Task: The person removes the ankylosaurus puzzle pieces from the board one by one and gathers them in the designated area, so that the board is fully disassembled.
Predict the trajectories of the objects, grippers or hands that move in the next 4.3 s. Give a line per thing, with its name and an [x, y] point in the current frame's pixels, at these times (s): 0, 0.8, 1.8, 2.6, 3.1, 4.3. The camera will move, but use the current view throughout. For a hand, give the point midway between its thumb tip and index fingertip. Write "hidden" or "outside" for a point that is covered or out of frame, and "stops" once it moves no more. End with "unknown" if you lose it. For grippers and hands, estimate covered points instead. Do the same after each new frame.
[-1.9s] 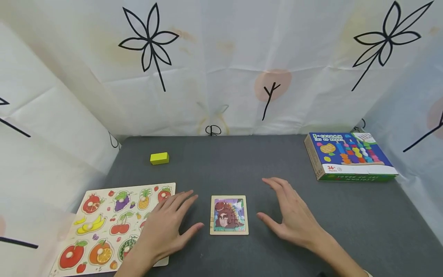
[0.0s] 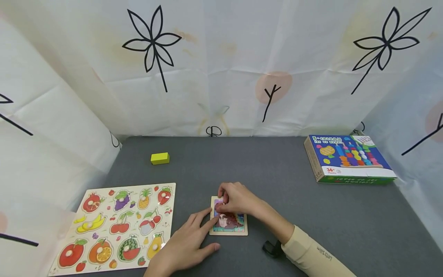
purple corner puzzle piece with red tail club: [219, 203] [219, 204] [218, 204] [236, 197] [253, 189] [253, 189]
right hand: [217, 205] [217, 206] [217, 205] [237, 197] [254, 188] [256, 187]

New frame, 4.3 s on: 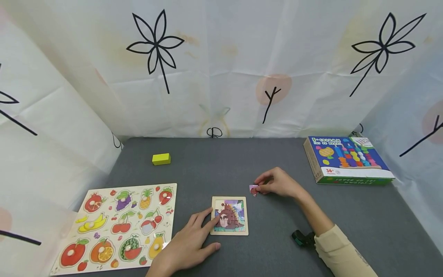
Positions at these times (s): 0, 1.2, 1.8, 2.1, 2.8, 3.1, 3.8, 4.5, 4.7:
purple edge puzzle piece with brown spikes: [230, 204] [230, 204] [228, 203] [228, 203] [229, 201] [229, 203] [238, 198] [262, 190] [267, 188]
left hand: [222, 234] [230, 233] [232, 236] stops
right hand: [257, 188] [228, 205] [223, 207] [223, 208] [224, 206] [224, 205] [237, 200] [261, 190] [267, 187]

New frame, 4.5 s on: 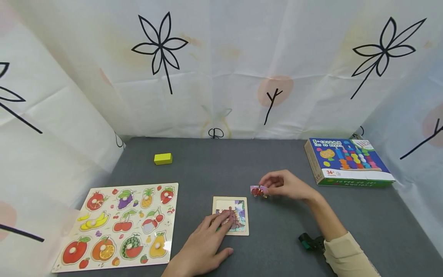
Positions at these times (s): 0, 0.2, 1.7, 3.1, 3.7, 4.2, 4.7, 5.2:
purple edge puzzle piece with brown spikes: [263, 191] [268, 189] [273, 188] hidden [275, 190] stops
right hand: [262, 190] [268, 188] [272, 189] [251, 201] [236, 207] [237, 210] [237, 210] [237, 205]

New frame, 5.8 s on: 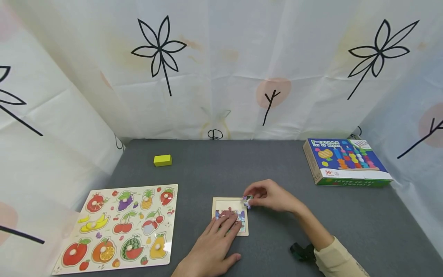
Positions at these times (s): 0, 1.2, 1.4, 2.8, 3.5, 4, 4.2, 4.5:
white and green corner puzzle piece: [247, 202] [289, 189] [291, 189] stops
right hand: [246, 201] [289, 188] [292, 188] [289, 190] [270, 196] [248, 204] [239, 208] [226, 214]

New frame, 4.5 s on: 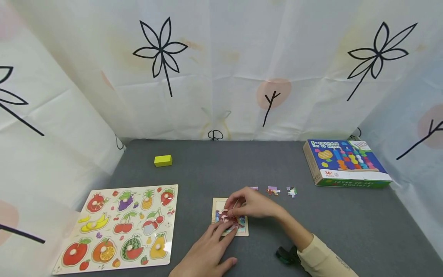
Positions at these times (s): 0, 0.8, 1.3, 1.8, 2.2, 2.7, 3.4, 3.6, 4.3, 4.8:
blue edge puzzle piece with dinosaur face: [220, 216] [220, 217] [220, 216] [221, 215] [230, 211] [247, 206] [256, 207] stops
right hand: [226, 214] [218, 215] [218, 215] [219, 213] [229, 207] [247, 204] [255, 206] [255, 205] [255, 203] [252, 205]

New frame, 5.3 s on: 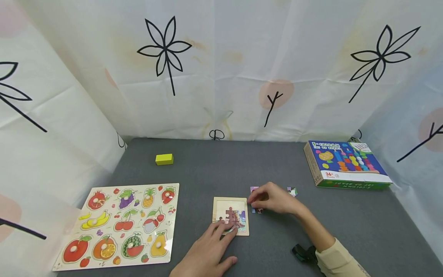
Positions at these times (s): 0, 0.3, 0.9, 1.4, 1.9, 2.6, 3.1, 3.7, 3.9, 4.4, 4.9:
red-brown dinosaur body puzzle piece: [231, 215] [231, 215] [231, 215] [231, 216] [231, 215] [246, 207] [265, 204] [276, 207] stops
right hand: [249, 206] [244, 208] [232, 213] [230, 213] [230, 212] [246, 203] [267, 201] [276, 203] [276, 204] [276, 204] [271, 203]

